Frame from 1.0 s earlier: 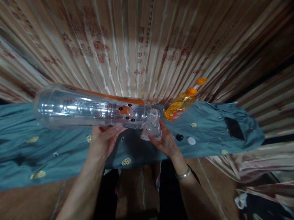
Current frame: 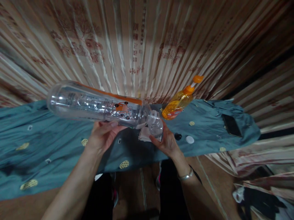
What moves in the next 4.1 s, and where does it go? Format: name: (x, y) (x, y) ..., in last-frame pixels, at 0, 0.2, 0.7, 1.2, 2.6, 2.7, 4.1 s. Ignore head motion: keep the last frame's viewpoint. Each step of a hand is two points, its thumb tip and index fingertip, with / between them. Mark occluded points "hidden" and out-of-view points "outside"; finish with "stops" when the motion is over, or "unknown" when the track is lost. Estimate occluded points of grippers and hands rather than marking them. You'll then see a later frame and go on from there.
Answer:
large clear plastic bottle with orange label: (98, 106) (99, 108) (90, 109) (88, 109) (83, 108) (83, 108) (86, 107)
left hand: (120, 121)/(114, 102) (121, 122)/(113, 103) (118, 124)/(107, 103) (121, 124)/(109, 101) (122, 128)/(99, 97) (122, 127)/(99, 97) (123, 128)/(108, 116)

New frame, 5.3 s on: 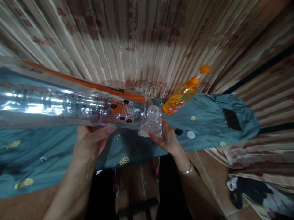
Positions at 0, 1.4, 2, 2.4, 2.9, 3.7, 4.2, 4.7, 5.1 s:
left hand: (119, 124)/(102, 101) (122, 126)/(105, 111) (121, 126)/(103, 105) (121, 125)/(105, 112) (120, 126)/(105, 109) (121, 126)/(105, 114) (121, 127)/(104, 114) (120, 128)/(107, 118) (120, 128)/(105, 118)

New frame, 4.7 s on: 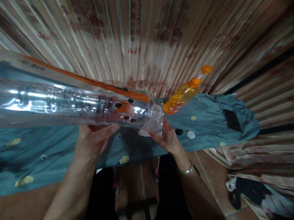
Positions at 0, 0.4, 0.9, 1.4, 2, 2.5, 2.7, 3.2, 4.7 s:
left hand: (123, 126)/(109, 116) (123, 126)/(108, 116) (124, 127)/(109, 117) (123, 127)/(108, 115) (123, 126)/(108, 116) (123, 126)/(107, 114) (123, 126)/(107, 117) (123, 126)/(105, 111) (122, 127)/(105, 109)

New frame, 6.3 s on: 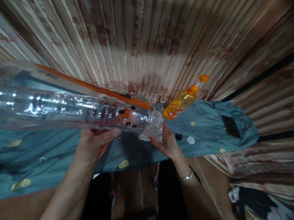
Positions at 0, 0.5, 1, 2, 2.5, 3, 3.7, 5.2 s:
left hand: (123, 130)/(106, 107) (123, 130)/(101, 94) (123, 128)/(101, 94) (122, 131)/(108, 112) (122, 132)/(108, 117) (121, 132)/(107, 116) (121, 131)/(106, 113) (121, 132)/(108, 116)

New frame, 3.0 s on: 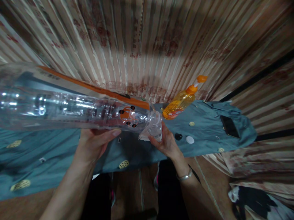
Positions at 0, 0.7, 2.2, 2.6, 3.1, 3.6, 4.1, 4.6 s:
left hand: (122, 130)/(108, 115) (123, 129)/(108, 112) (123, 130)/(110, 115) (124, 130)/(108, 103) (123, 131)/(111, 118) (123, 130)/(109, 115) (122, 131)/(107, 114) (124, 131)/(106, 100)

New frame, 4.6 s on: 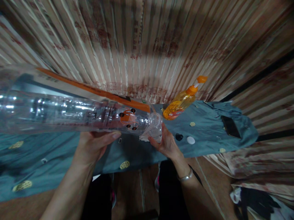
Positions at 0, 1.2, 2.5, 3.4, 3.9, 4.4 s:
left hand: (124, 132)/(106, 102) (124, 133)/(107, 110) (123, 133)/(110, 117) (122, 133)/(110, 119) (123, 133)/(110, 117) (124, 134)/(107, 117)

